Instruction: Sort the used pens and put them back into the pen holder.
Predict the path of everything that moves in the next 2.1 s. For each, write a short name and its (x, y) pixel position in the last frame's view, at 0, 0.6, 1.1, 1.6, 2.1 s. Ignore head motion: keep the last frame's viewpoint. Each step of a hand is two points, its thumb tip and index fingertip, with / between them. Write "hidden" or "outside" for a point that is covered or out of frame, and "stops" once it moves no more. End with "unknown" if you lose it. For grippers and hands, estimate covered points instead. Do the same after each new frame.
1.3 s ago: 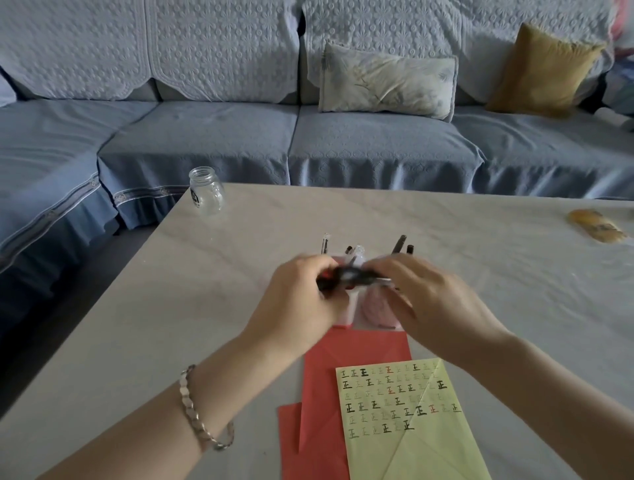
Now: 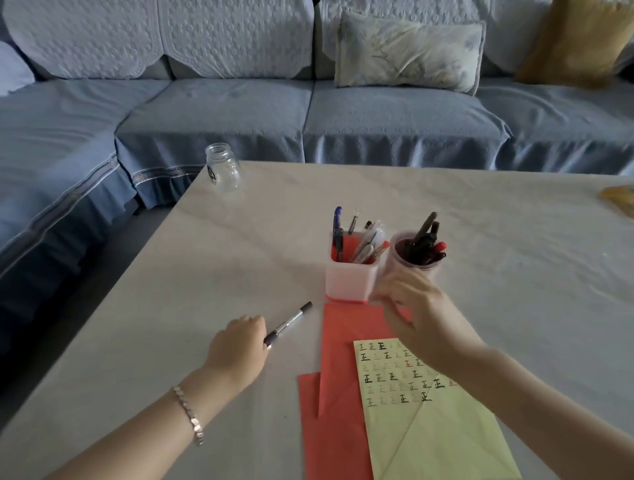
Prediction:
clear pen with black cap: (287, 324) (339, 312) (364, 226) (355, 243) hidden
left hand: (267, 332)/(264, 330) (346, 318)/(342, 317) (355, 261)/(334, 223) (354, 258)/(355, 235) (354, 257)/(353, 241)
right hand: (381, 300)/(367, 301) (338, 329)/(321, 295) (366, 215)/(360, 205) (367, 234)/(351, 211) (352, 224)/(350, 206)

